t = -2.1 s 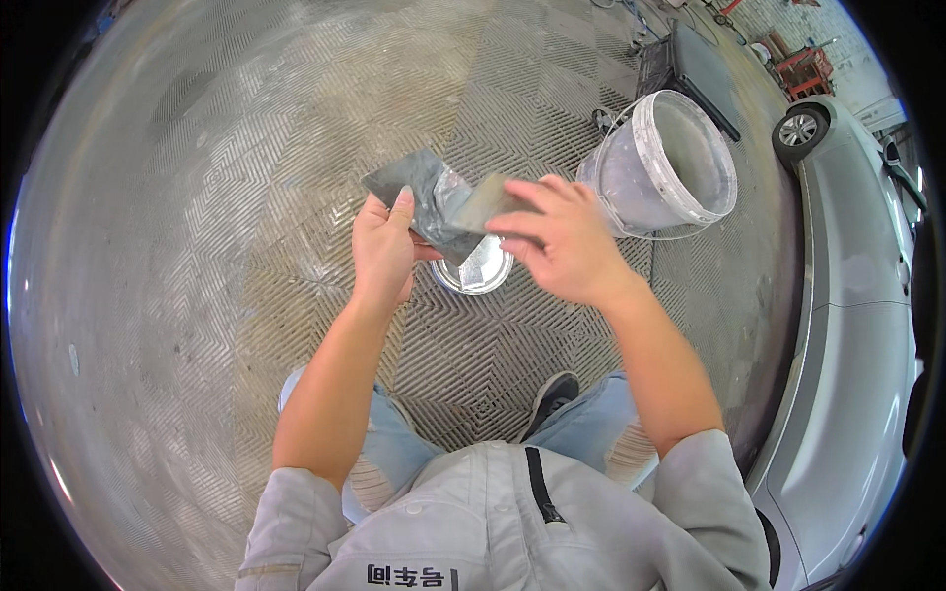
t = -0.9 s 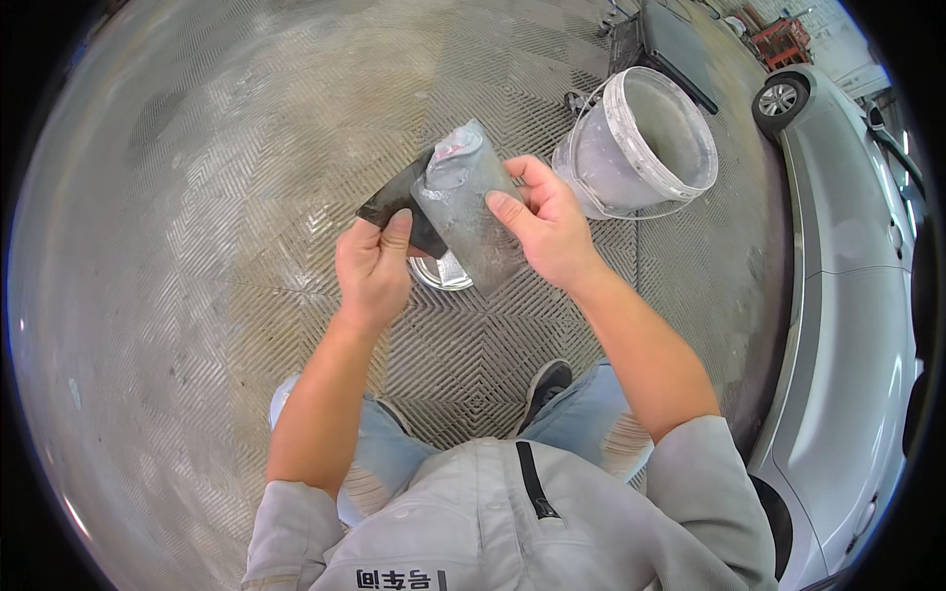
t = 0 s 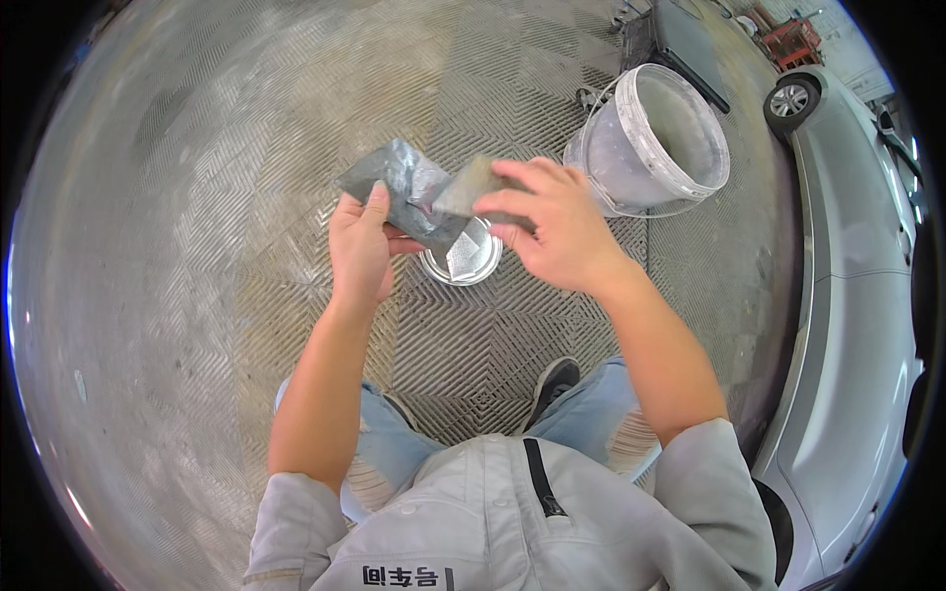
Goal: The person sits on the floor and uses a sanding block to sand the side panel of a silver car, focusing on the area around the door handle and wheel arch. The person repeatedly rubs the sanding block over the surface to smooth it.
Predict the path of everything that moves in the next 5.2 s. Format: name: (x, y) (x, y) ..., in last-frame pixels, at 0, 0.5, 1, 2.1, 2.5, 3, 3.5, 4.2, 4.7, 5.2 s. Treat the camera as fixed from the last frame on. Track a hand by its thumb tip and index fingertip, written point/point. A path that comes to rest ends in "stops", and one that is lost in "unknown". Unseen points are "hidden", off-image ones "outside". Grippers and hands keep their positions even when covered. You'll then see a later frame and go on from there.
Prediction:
dark metal scraper with grey putty: (404, 192) (418, 194) (374, 170) (410, 186) (413, 198) (425, 201) (386, 174) (396, 181) (434, 206) (404, 190)
grey-brown metal scraper: (479, 191) (494, 184) (515, 196) (509, 183) (486, 182) (511, 197) (488, 238) (471, 245) (524, 176) (509, 181)
left hand: (381, 184)/(399, 180) (382, 182)/(403, 174) (339, 175)/(357, 157) (368, 177)/(388, 168) (388, 186)/(405, 182) (389, 187)/(407, 174) (352, 185)/(368, 164) (386, 200)/(398, 179) (412, 198)/(421, 195) (366, 181)/(384, 169)
right hand: (498, 225)/(486, 203) (501, 215)/(490, 189) (537, 185)/(535, 168) (510, 222)/(503, 192) (499, 238)/(483, 217) (515, 226)/(503, 197) (503, 221)/(502, 214) (485, 229)/(485, 223) (546, 179)/(544, 154) (512, 225)/(506, 193)

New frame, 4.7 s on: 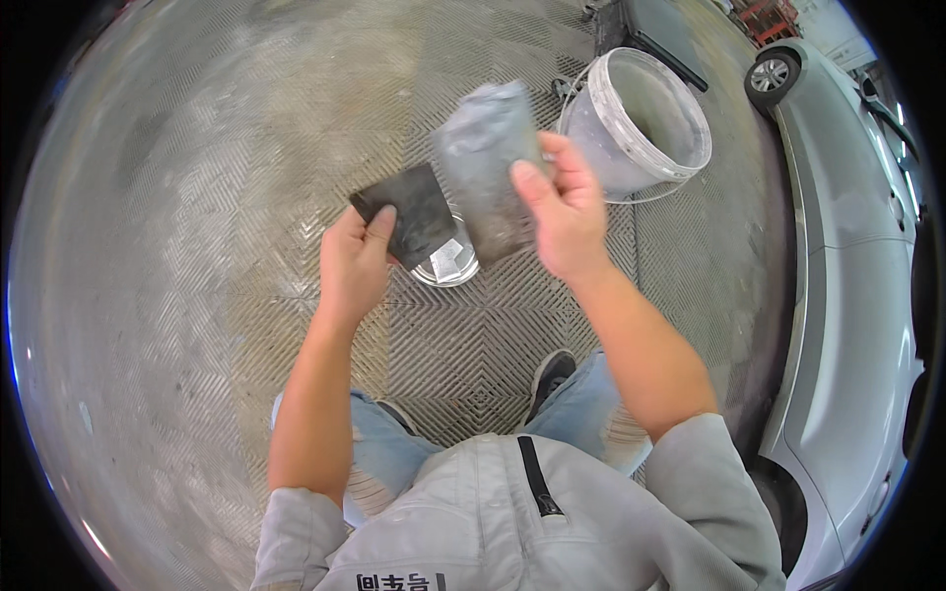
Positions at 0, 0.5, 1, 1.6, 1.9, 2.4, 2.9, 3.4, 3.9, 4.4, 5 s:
dark metal scraper with grey putty: (408, 211) (375, 198) (380, 206) (386, 201) (382, 213) (378, 190) (353, 188) (402, 201) (380, 198) (423, 220) (390, 206)
grey-brown metal scraper: (491, 173) (479, 179) (448, 213) (451, 194) (446, 214) (518, 173) (451, 242) (465, 176) (450, 199) (458, 187) (444, 185)
left hand: (385, 206)/(395, 202) (337, 192)/(354, 180) (363, 197)/(380, 191) (365, 197)/(383, 188) (369, 201)/(385, 194) (336, 192)/(355, 175) (339, 208)/(349, 186) (362, 199)/(382, 184) (358, 194)/(375, 184) (380, 202)/(397, 193) (368, 198)/(385, 191)
right hand: (513, 175)/(510, 149) (486, 223)/(477, 191) (473, 246)/(453, 226) (481, 225)/(469, 201) (468, 240)/(454, 217) (508, 189)/(500, 165) (462, 227)/(463, 221) (496, 228)/(489, 182) (488, 231)/(471, 209) (480, 230)/(466, 197) (473, 232)/(460, 208)

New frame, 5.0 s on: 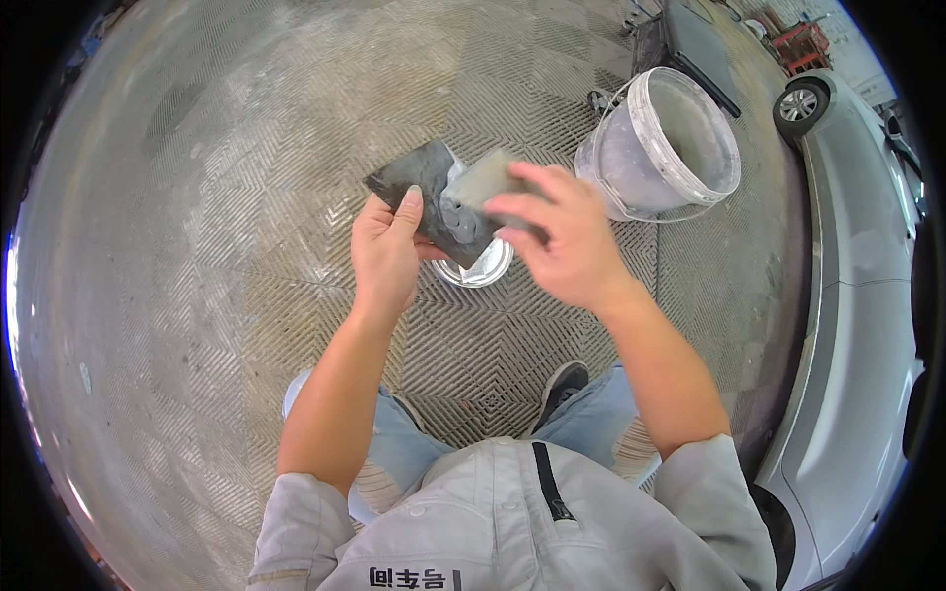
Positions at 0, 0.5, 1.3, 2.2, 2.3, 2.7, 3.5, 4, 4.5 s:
dark metal scraper with grey putty: (430, 201) (432, 195) (419, 189) (417, 191) (361, 202) (364, 216) (342, 233) (405, 181) (396, 166)
grey-brown metal scraper: (489, 186) (524, 199) (486, 238) (546, 175) (519, 205) (451, 323) (439, 344) (549, 235) (553, 186)
left hand: (409, 190)/(426, 185) (392, 186)/(412, 170) (419, 212)/(434, 192) (373, 183)/(391, 178) (358, 179)/(373, 188) (380, 200)/(388, 222) (350, 206)/(370, 224) (370, 175)/(390, 171) (363, 176)/(377, 160)
right hand: (513, 235)/(503, 210) (531, 217)/(521, 188) (508, 223)/(510, 215) (547, 199)/(539, 173) (541, 203)/(526, 175) (462, 296)/(438, 280) (452, 323)/(426, 302) (559, 207)/(535, 198) (576, 175)/(565, 168)

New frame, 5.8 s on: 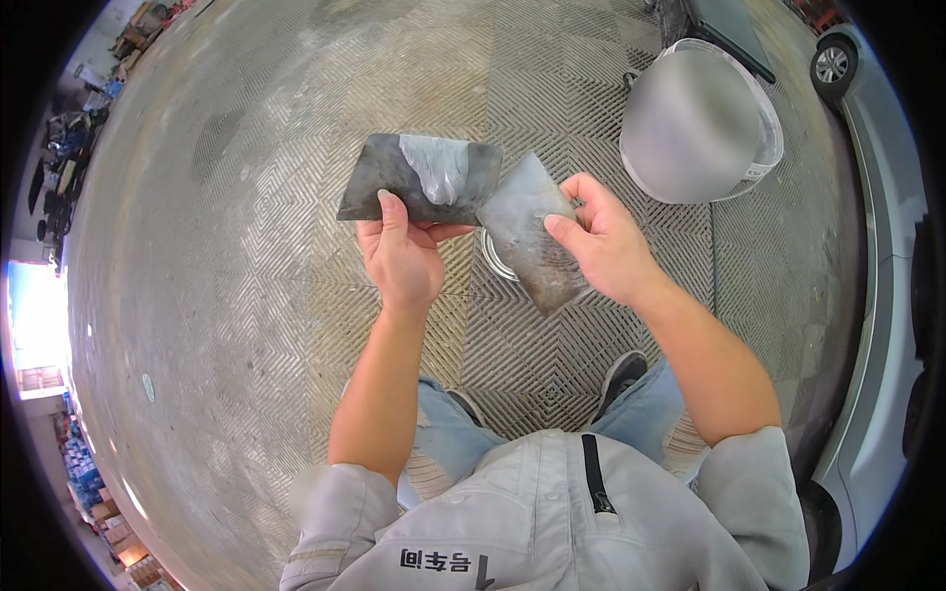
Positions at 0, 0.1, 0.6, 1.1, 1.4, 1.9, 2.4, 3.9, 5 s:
dark metal scraper with grey putty: (421, 177) (424, 178) (442, 187) (474, 221) (459, 201) (457, 200) (489, 209) (464, 207) (470, 196)
grey-brown metal scraper: (532, 233) (535, 234) (534, 243) (544, 193) (529, 218) (528, 207) (557, 195) (540, 194) (561, 166)
left hand: (384, 192)/(401, 167) (388, 193)/(408, 168) (423, 204)/(438, 178) (465, 210)/(479, 193) (445, 197)/(470, 185) (439, 190)/(458, 182) (457, 197)/(480, 192) (430, 196)/(453, 182) (438, 187)/(459, 182)
right hand: (549, 221)/(558, 214) (550, 220)/(559, 214) (546, 230)/(556, 225) (570, 191)/(570, 170) (558, 253)/(544, 220) (559, 234)/(543, 210) (556, 221)/(538, 200) (557, 242)/(542, 206) (565, 210)/(554, 179)

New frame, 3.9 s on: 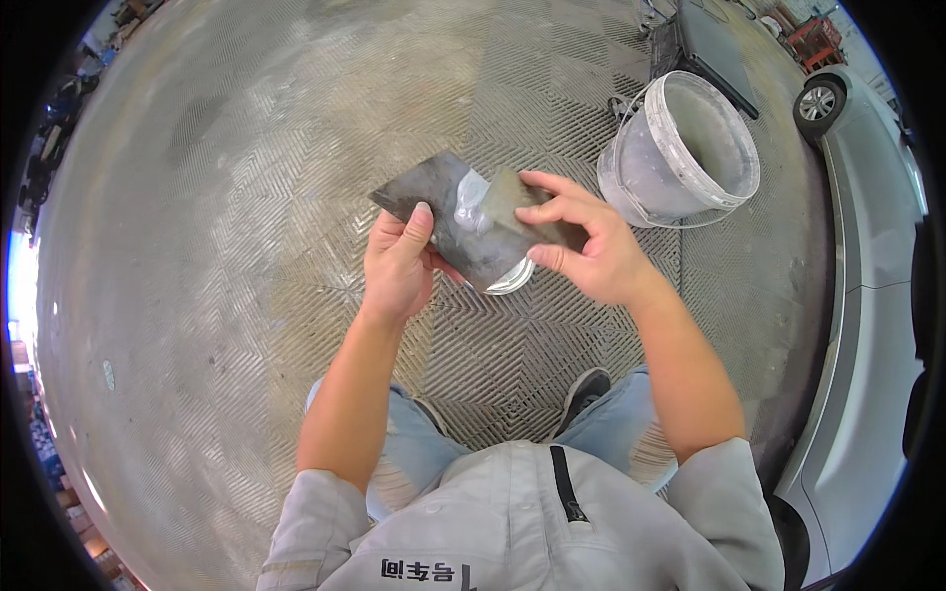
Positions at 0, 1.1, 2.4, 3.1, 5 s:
dark metal scraper with grey putty: (449, 216) (455, 206) (416, 185) (452, 207) (456, 207)
grey-brown metal scraper: (526, 210) (548, 184) (523, 245) (515, 223) (562, 230)
left hand: (417, 202)/(440, 190) (424, 194)/(445, 191) (387, 196)/(407, 177) (427, 198)/(451, 194) (420, 202)/(438, 190)
right hand: (538, 258)/(527, 221) (548, 227)/(540, 196) (538, 230)/(535, 215) (546, 246)/(539, 220) (554, 203)/(540, 190)

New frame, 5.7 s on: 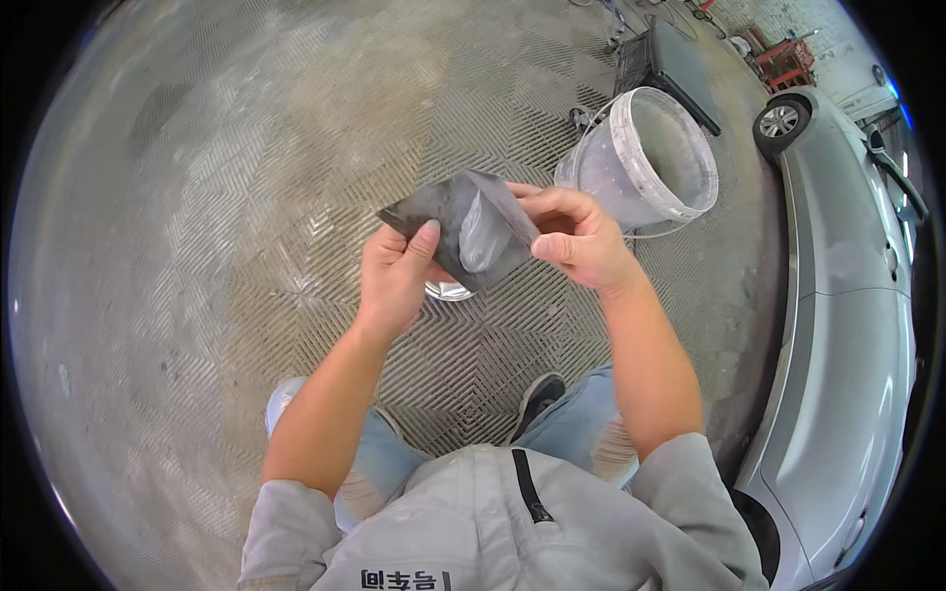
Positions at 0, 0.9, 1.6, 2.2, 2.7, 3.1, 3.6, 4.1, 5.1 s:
dark metal scraper with grey putty: (458, 229) (409, 201) (371, 189) (420, 211) (446, 221) (419, 218) (447, 224) (441, 217) (361, 179)
grey-brown metal scraper: (513, 214) (513, 181) (466, 223) (482, 261) (528, 241) (510, 204) (500, 205) (515, 169) (507, 212)
left hand: (425, 217)/(440, 207) (365, 194)/(384, 190) (334, 185)/(350, 181) (377, 194)/(397, 197) (400, 198)/(418, 193) (380, 200)/(397, 201) (420, 212)/(432, 208) (401, 209)/(416, 206) (322, 181)/(338, 170)
right hand: (535, 253)/(512, 210) (514, 213)/(536, 169) (490, 246)/(492, 205) (511, 238)/(495, 225) (503, 210)/(480, 217) (521, 202)/(511, 190) (519, 224)/(499, 192) (519, 209)/(541, 162) (525, 202)/(510, 191)

